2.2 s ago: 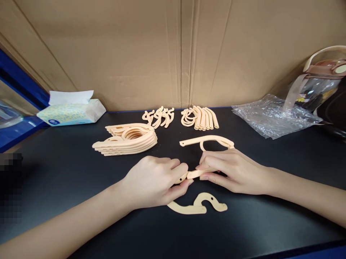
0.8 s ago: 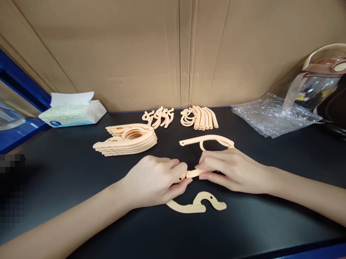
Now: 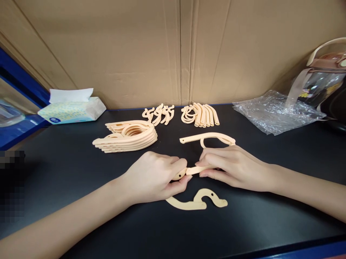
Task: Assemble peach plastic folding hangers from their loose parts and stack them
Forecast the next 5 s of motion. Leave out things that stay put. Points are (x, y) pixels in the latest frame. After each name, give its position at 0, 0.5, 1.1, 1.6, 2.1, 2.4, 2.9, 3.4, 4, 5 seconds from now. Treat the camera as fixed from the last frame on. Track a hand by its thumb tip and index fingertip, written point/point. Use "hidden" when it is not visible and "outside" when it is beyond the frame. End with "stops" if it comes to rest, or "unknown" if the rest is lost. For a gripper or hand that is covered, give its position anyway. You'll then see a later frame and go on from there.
peach folding hanger body with hook: (215, 140) (214, 141) (214, 141) (215, 141) (214, 141) (214, 141) (215, 141) (215, 141) (219, 135) (225, 150)
peach curved hanger clip: (180, 174) (179, 174) (180, 173) (180, 174) (180, 173) (180, 174) (180, 174) (180, 174) (169, 152) (190, 139)
left hand: (185, 174)/(171, 180) (185, 174)/(172, 180) (186, 175)/(172, 180) (186, 174)/(172, 179) (186, 174)/(173, 180) (186, 174)/(173, 180) (185, 175)/(172, 181) (186, 174)/(172, 179) (185, 163)/(188, 159) (168, 151)/(183, 155)
right hand: (203, 174)/(203, 171) (203, 173)/(202, 170) (203, 173)/(203, 171) (203, 173)/(202, 171) (203, 172)/(201, 170) (203, 172)/(201, 170) (203, 173)/(202, 171) (203, 173)/(202, 170) (203, 161)/(204, 156) (214, 141)/(226, 144)

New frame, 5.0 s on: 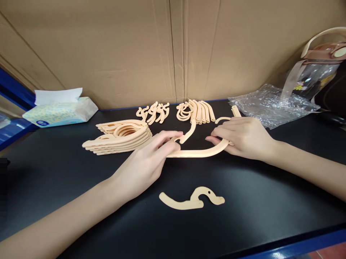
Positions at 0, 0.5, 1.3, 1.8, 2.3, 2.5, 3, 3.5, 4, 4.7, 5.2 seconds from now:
peach folding hanger body with hook: (221, 146) (215, 151) (213, 153) (212, 158) (210, 163) (209, 162) (207, 162) (208, 164) (204, 164) (174, 170) (168, 169)
peach curved hanger clip: (185, 137) (185, 153) (175, 158) hidden hidden hidden (177, 143) (183, 144) (182, 145) hidden hidden
left hand: (162, 150)/(178, 154) (179, 162)/(183, 152) (186, 171)/(187, 167) (169, 156)/(187, 157) (164, 157)/(187, 158) (164, 157)/(186, 158) (175, 158)/(187, 155) (183, 163)/(188, 150) (186, 171)/(189, 155) (168, 149)/(168, 152) (163, 148)/(172, 148)
right hand: (209, 137)/(222, 141) (205, 145)/(214, 148) (203, 147)/(214, 150) (202, 147)/(211, 149) (202, 154)/(207, 153) (202, 153)/(204, 151) (205, 145)/(197, 145) (205, 148)/(197, 147) (206, 147)/(198, 149) (202, 174)/(202, 164) (202, 173)/(203, 166)

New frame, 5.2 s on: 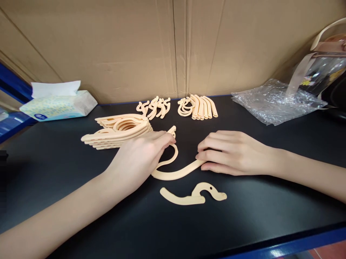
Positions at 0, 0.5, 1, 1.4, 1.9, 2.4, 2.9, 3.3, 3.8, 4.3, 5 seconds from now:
peach folding hanger body with hook: (169, 164) (164, 160) (168, 156) (171, 153) (172, 155) (173, 157) (174, 157) (174, 158) (174, 158) (172, 156) (178, 158)
peach curved hanger clip: (195, 195) (210, 175) (224, 164) (213, 147) (209, 144) (207, 143) (208, 143) (209, 141) (214, 141) (213, 143) (215, 150)
left hand: (164, 143)/(173, 144) (158, 146)/(170, 149) (172, 148)/(176, 146) (189, 164)/(188, 156) (187, 164)/(185, 157) (186, 163)/(184, 162) (190, 167)/(175, 171) (188, 164)/(181, 169) (187, 164)/(179, 172) (186, 163)/(186, 168) (190, 167)/(189, 172)
right hand: (204, 169)/(204, 161) (209, 161)/(206, 165) (204, 151)/(205, 140) (207, 144)/(202, 146) (217, 140)/(212, 151) (205, 149)/(199, 148) (207, 146)/(199, 147) (208, 144)/(203, 144) (208, 146)/(207, 147) (203, 152)/(211, 159) (205, 157)/(216, 163)

